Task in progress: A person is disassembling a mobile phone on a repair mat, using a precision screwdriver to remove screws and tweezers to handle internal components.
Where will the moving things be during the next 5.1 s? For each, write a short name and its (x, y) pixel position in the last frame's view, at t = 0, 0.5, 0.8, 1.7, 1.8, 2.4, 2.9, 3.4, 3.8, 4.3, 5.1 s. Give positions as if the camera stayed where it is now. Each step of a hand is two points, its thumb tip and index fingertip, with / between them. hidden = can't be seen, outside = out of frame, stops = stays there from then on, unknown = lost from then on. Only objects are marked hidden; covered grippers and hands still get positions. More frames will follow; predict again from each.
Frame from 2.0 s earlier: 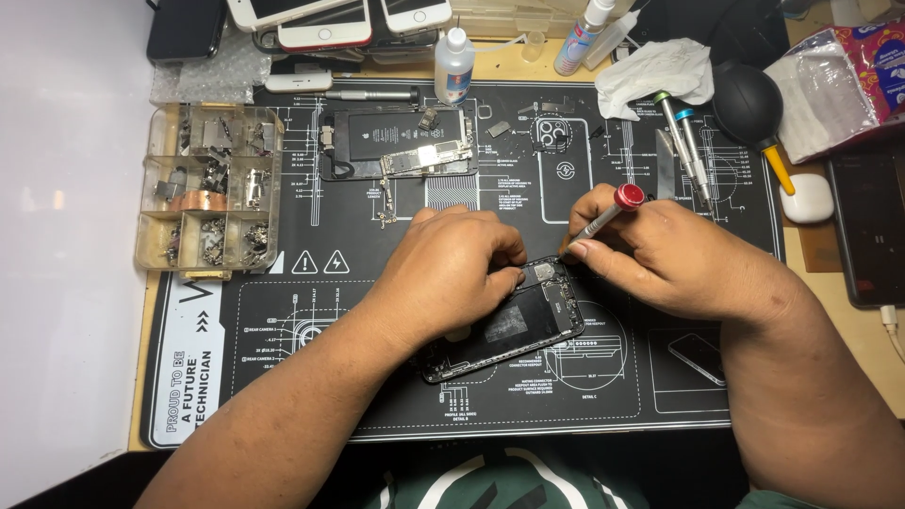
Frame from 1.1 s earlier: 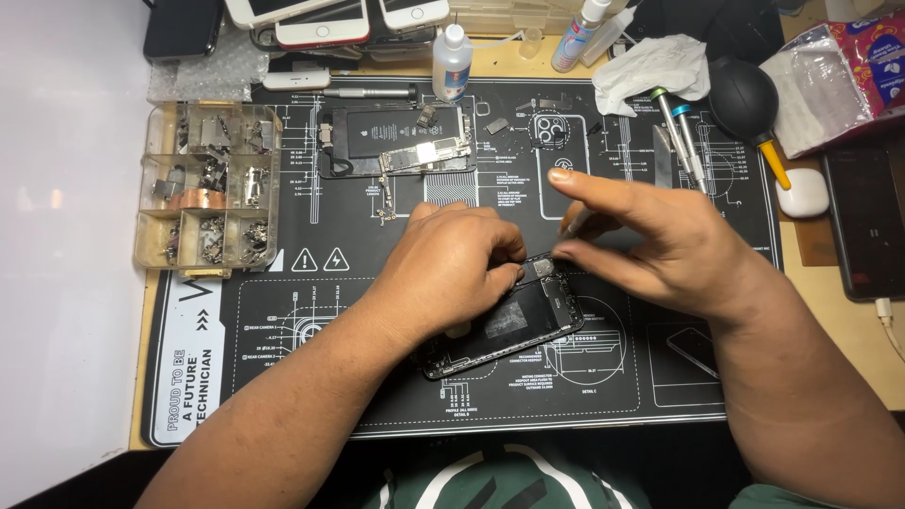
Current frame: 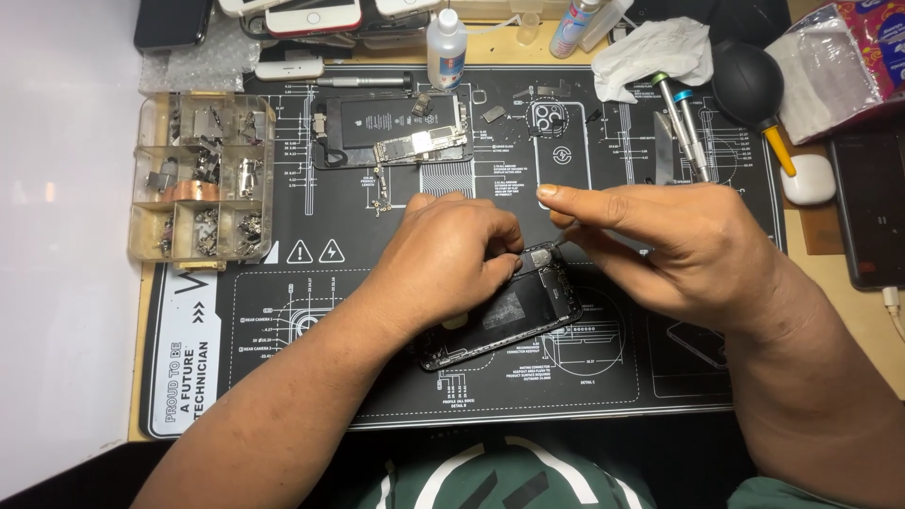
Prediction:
opened black phone housing: (499, 308) (498, 307) (499, 308) (495, 285) stops
red-capped precision screwdriver: (584, 230) (579, 222) (588, 208) (589, 197) (592, 193) (599, 194) (602, 203) (622, 182) (644, 163) (626, 153) (613, 153)
left hand: (510, 256)/(512, 257) (511, 255)/(513, 258) (511, 256)/(512, 258) (486, 224)/(492, 232) (485, 225)/(492, 232) (485, 225)/(492, 235) (495, 226)/(495, 227) (462, 173)/(466, 177) (458, 176)/(460, 172) (500, 219)/(494, 221) (482, 200)/(476, 198)
right hand: (573, 241)/(552, 192) (576, 248)/(556, 198) (592, 235)/(588, 174) (588, 213)/(596, 150) (587, 209)/(593, 148) (590, 208)/(598, 147) (592, 222)/(589, 161) (614, 189)/(632, 119) (631, 167)/(619, 160) (603, 201)/(590, 175) (570, 189)/(565, 171)

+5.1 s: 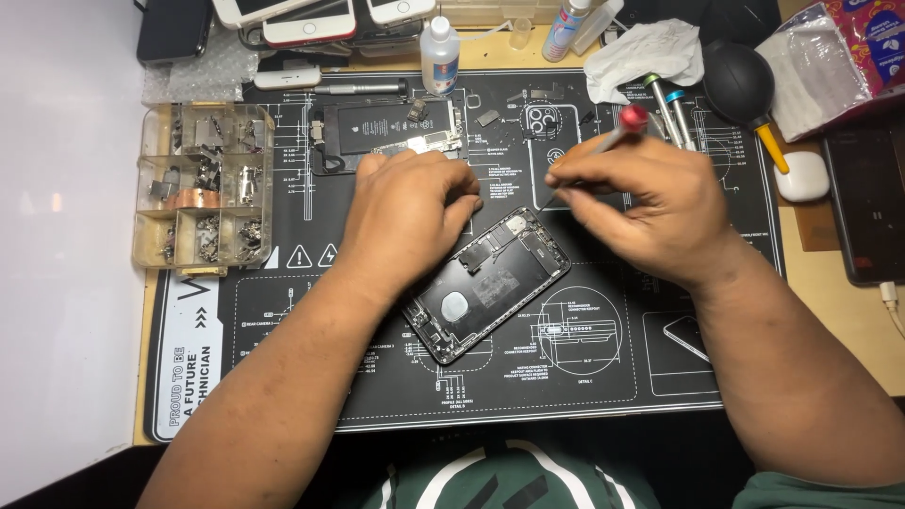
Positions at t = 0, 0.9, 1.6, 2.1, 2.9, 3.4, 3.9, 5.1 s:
red-capped precision screwdriver: (593, 153) (585, 165) (697, 113) (630, 248) (613, 257) stops
black tweezers: hidden hidden (671, 236) (673, 227) (674, 214) (619, 140) (627, 144) (585, 182)
left hand: (477, 201)/(472, 200) (510, 233)/(507, 228) (499, 230)/(506, 252) (494, 207)/(488, 207) (496, 191)/(495, 206) (506, 192)/(500, 211) (517, 204)/(512, 227) (475, 180)/(478, 189)
right hand: (562, 189)/(556, 171) (558, 195)/(549, 176) (661, 150)/(649, 138) (617, 253)/(649, 253) (702, 184)/(716, 190) (612, 171)/(621, 127) (590, 177)/(613, 144) (556, 209)/(562, 192)

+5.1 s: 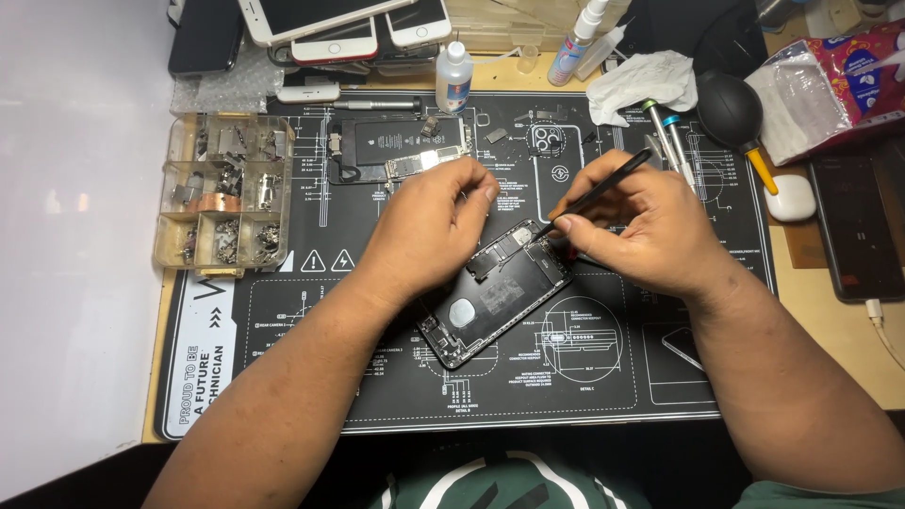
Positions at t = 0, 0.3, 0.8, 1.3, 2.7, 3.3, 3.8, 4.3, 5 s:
black tweezers: (591, 195) (581, 210) (578, 209) (575, 212) (580, 209) (622, 175) (649, 167) (647, 196) (644, 212)
left hand: (486, 192)/(488, 201) (486, 193)/(492, 201) (494, 202)/(499, 206) (496, 209)/(503, 210) (497, 216)/(507, 209) (528, 230)/(535, 206) (535, 222)/(538, 203) (534, 218)/(528, 189) (534, 217)/(527, 192)
right hand: (562, 221)/(568, 205) (558, 230)/(562, 217) (557, 227)/(558, 216) (553, 229)/(553, 220) (553, 225)/(557, 216) (578, 194)/(598, 177) (605, 188)/(622, 170) (593, 205)/(613, 193) (583, 211)/(606, 206)

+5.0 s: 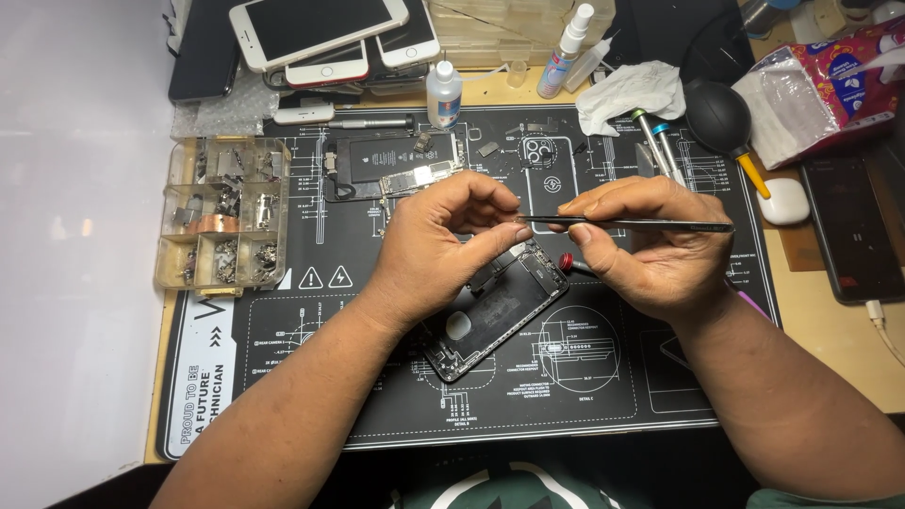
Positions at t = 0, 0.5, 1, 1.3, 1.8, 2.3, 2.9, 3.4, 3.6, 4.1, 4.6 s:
black tweezers: (626, 223) (625, 217) (624, 216) (623, 215) (628, 210) (602, 197) (600, 181) (604, 179) (604, 181) (601, 180) (590, 173)
left hand: (523, 230)/(515, 205) (524, 230)/(515, 206) (524, 229)/(519, 211) (521, 227)/(517, 208) (523, 229)/(520, 209) (492, 239)/(504, 230) (438, 174)/(447, 170) (432, 160)/(446, 155) (423, 158)/(439, 147) (416, 153)/(429, 126) (432, 161)/(451, 150)
right hand: (570, 223)/(592, 217) (576, 220)/(594, 212) (577, 219)/(595, 213) (576, 219)/(594, 211) (580, 212)/(595, 206) (573, 220)/(577, 211) (576, 201)/(574, 183) (577, 186)/(578, 172) (577, 188)/(580, 173) (581, 188)/(580, 176) (577, 180)/(570, 165)

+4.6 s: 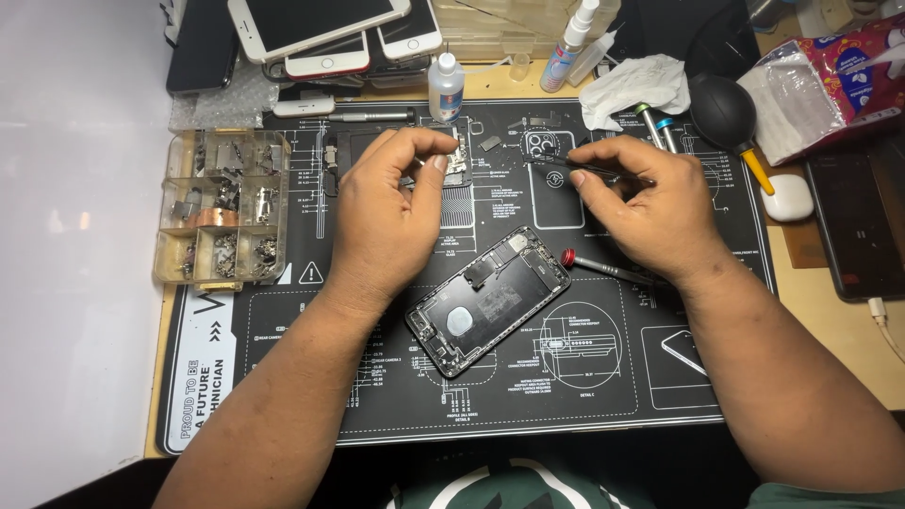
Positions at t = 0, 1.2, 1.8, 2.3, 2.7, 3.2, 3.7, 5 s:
black tweezers: (594, 168) (590, 179) (594, 180) (592, 179) (585, 168) (518, 141) (517, 136) (521, 128)
left hand: (435, 155)/(454, 143) (486, 223)/(494, 218) (451, 175)/(461, 175) (427, 153)/(443, 153) (420, 149)/(434, 141) (414, 149)/(426, 144) (421, 147)/(430, 142) (422, 148)/(432, 144)
right hand: (581, 175)/(574, 160) (576, 181)/(567, 170) (578, 179)/(571, 172) (580, 182)/(574, 174) (564, 167)/(558, 157) (505, 140)/(495, 133) (509, 140)/(500, 131) (511, 131)/(507, 121)

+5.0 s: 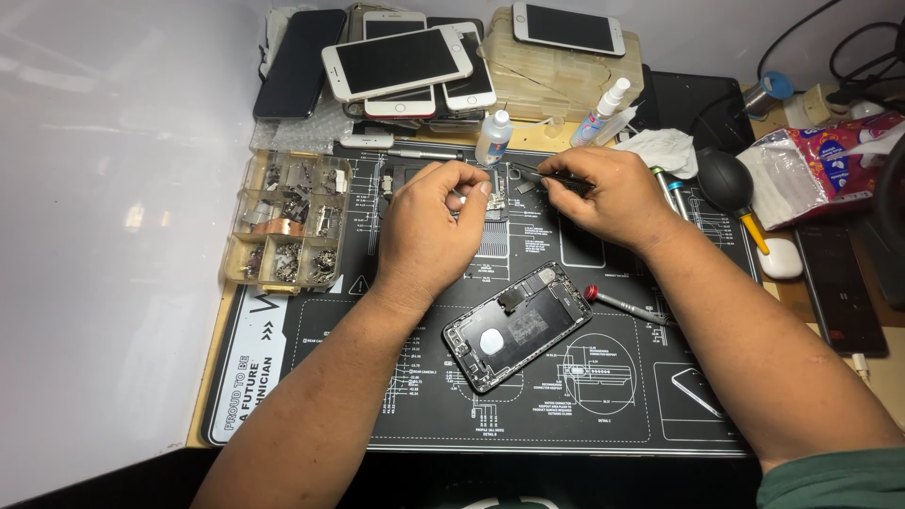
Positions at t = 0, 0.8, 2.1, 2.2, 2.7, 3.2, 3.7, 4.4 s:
black tweezers: (556, 178) (557, 160) (557, 177) (558, 176) (652, 259) (647, 303) stops
left hand: (478, 186)/(485, 184) (479, 187)/(489, 185) (481, 189)/(489, 187) (481, 190)/(489, 187) (532, 253)/(535, 243) (543, 298)/(548, 293) (552, 300)/(557, 288) (552, 302)/(558, 288)
right hand: (547, 180)/(544, 171) (554, 172)/(552, 164) (557, 186)/(552, 179) (557, 185)/(553, 178) (634, 260)/(629, 251) (628, 308)/(626, 296) stops

